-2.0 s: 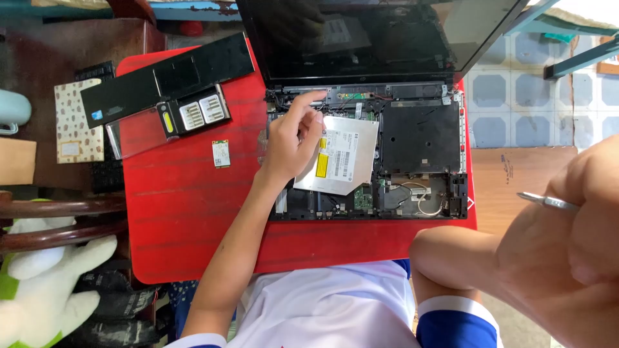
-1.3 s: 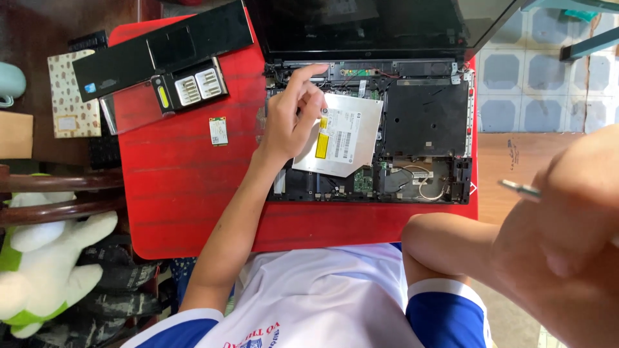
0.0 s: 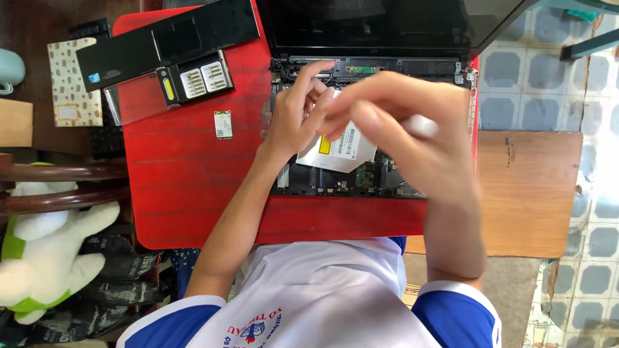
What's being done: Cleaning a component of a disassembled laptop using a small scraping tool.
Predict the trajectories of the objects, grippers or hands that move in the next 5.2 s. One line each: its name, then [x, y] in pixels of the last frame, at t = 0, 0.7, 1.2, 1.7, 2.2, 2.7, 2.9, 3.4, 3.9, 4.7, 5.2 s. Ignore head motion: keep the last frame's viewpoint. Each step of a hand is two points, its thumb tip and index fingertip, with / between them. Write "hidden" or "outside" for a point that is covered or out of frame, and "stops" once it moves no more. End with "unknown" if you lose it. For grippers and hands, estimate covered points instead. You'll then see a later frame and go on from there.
silver laptop optical drive: [340, 137] [342, 129] [344, 129] [343, 127] [343, 129] [343, 129] [343, 129] [340, 123] [341, 118] [332, 108] [333, 107]
small white-handled screwdriver: [411, 124] [398, 92] [411, 95] [411, 100] [406, 98] [416, 91] [419, 90] [417, 91] [405, 112] [396, 112] [396, 110]
left hand: [331, 93]/[332, 68] [334, 95]/[336, 81] [331, 91]/[333, 79] [324, 85]/[322, 64] [348, 187]/[362, 100] [346, 179]/[369, 106] [357, 191]/[383, 118] [360, 172]/[377, 107] [378, 157]/[374, 92] [378, 140]/[360, 82] [378, 138]/[361, 81]
right hand: [354, 105]/[329, 112] [396, 64]/[384, 95] [382, 80]/[401, 98] [382, 93]/[404, 94] [387, 96]/[400, 90] [395, 83]/[410, 81] [399, 79]/[414, 79] [394, 80]/[410, 80] [385, 101]/[396, 100] [377, 108]/[392, 109] [378, 105]/[388, 109]

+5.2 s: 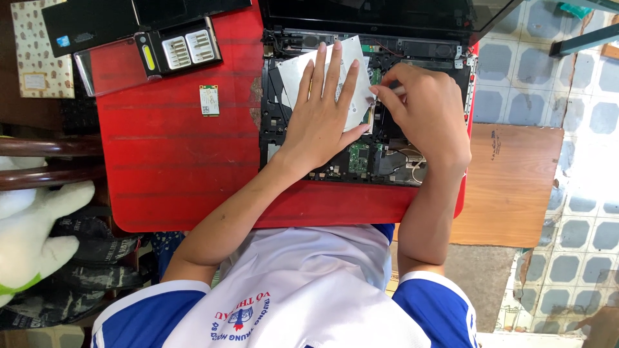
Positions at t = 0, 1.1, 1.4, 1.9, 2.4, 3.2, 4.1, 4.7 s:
small white-handled screwdriver: [394, 93] [396, 94] [395, 94] [395, 98] [380, 95] [384, 103] [389, 100] [393, 100]
right hand: [375, 87]/[386, 91] [378, 86]/[388, 87] [376, 87]/[387, 87] [382, 90]/[384, 89] [378, 96]/[373, 86] [384, 106]/[369, 86] [381, 97]/[375, 79] [386, 96]/[377, 80]

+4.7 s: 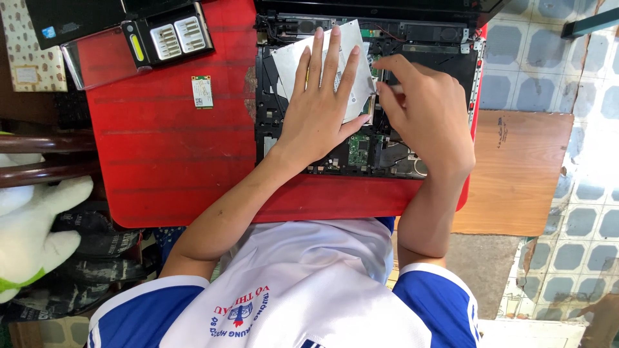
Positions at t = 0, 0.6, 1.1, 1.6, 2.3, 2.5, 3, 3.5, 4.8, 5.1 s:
silver laptop optical drive: [323, 72] [323, 71] [322, 68] [323, 68] [323, 71] [322, 69] [324, 70] [329, 74] [332, 79] [333, 81]
small white-handled screwdriver: [396, 89] [392, 86] [399, 82] [388, 76] [380, 87] [376, 89] [371, 91] [368, 113] [365, 120] [369, 127]
left hand: [372, 113]/[360, 46] [374, 112]/[360, 48] [373, 112]/[360, 46] [375, 110]/[359, 45] [375, 111]/[359, 45] [375, 111]/[360, 44] [372, 115]/[364, 45] [362, 134]/[367, 53] [363, 130]/[368, 53] [363, 133]/[368, 58]
right hand: [388, 85]/[379, 67] [389, 90]/[377, 67] [395, 81]/[385, 55] [388, 79]/[398, 90] [385, 92]/[390, 91] [385, 94]/[387, 90] [395, 98]/[391, 97] [396, 100]/[385, 110] [376, 97]/[380, 112] [377, 94]/[385, 116]

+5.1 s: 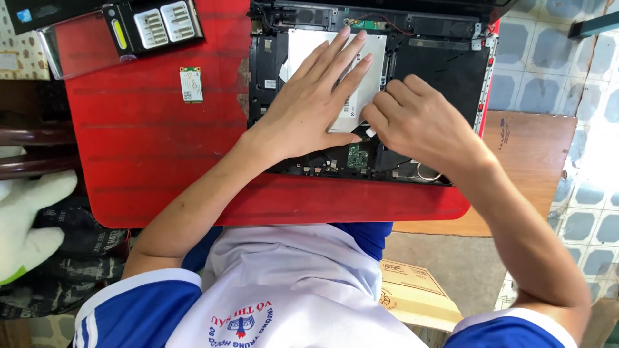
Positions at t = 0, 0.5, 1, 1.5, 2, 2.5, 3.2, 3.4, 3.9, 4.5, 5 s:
small white-handled screwdriver: [371, 131] [371, 142] [362, 126] [364, 126] [366, 147] [425, 94] [411, 106] [409, 102] [406, 106] stops
right hand: [380, 96]/[389, 120] [364, 111]/[384, 124] [391, 116]/[380, 131] [394, 120]/[378, 124] [355, 119]/[378, 128] [417, 79]/[414, 95] [398, 89]/[401, 80] [391, 92]/[402, 70] [394, 93]/[393, 86] stops

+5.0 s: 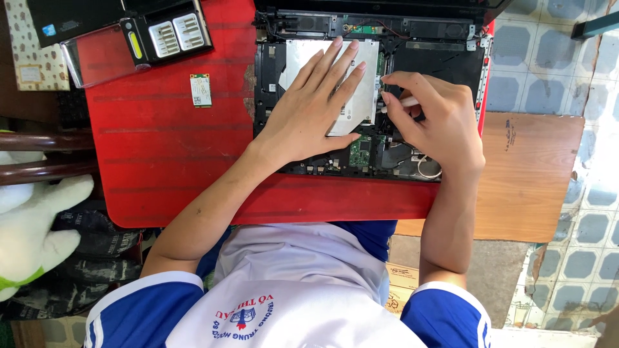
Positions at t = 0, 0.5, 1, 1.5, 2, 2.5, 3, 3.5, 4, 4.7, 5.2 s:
small white-handled screwdriver: [404, 103] [405, 104] [403, 108] [396, 111] [391, 121] [393, 114] [417, 108] [377, 118] stops
right hand: [388, 93]/[388, 84] [390, 92]/[390, 85] [387, 93]/[386, 91] [378, 100]/[382, 98] [383, 110]/[365, 95] [379, 105]/[374, 96] [391, 105]/[402, 95] [372, 117]/[365, 114] [376, 121]/[371, 117] [382, 119]/[373, 119] [384, 118]/[374, 118]

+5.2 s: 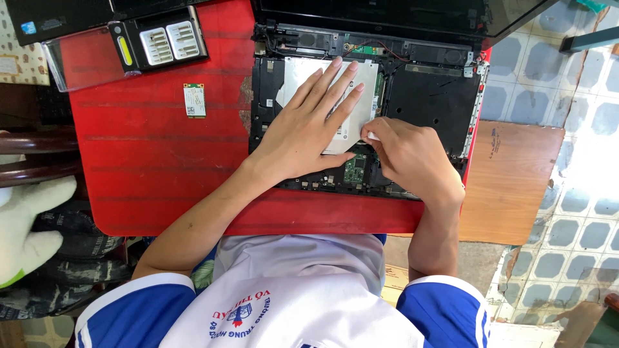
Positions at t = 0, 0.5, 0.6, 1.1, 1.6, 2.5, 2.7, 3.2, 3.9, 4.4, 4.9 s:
silver laptop optical drive: [328, 104] [328, 105] [329, 105] [328, 104] [329, 104] [333, 106] [331, 107] [332, 109] [336, 114] stops
small white-handled screwdriver: [372, 136] [374, 136] [375, 137] [393, 126] [452, 99] [489, 66] [487, 66] [472, 58] [468, 59] [480, 57] [530, 57]
left hand: [358, 151]/[363, 85] [359, 151]/[363, 85] [359, 151]/[363, 85] [357, 152]/[362, 84] [358, 152]/[365, 84] [315, 160]/[341, 74] [315, 159]/[337, 77] [317, 163]/[338, 83] [323, 161]/[326, 102] [323, 161]/[322, 111] [322, 162]/[322, 112]
right hand: [381, 136]/[371, 136] [381, 136]/[372, 135] [379, 136]/[373, 136] [395, 130]/[385, 127] [443, 100]/[442, 100] [472, 61]/[474, 64] [473, 67]/[474, 69] [465, 60]/[461, 57] [464, 60]/[462, 60] [473, 52]/[468, 45] [526, 35]/[509, 40]

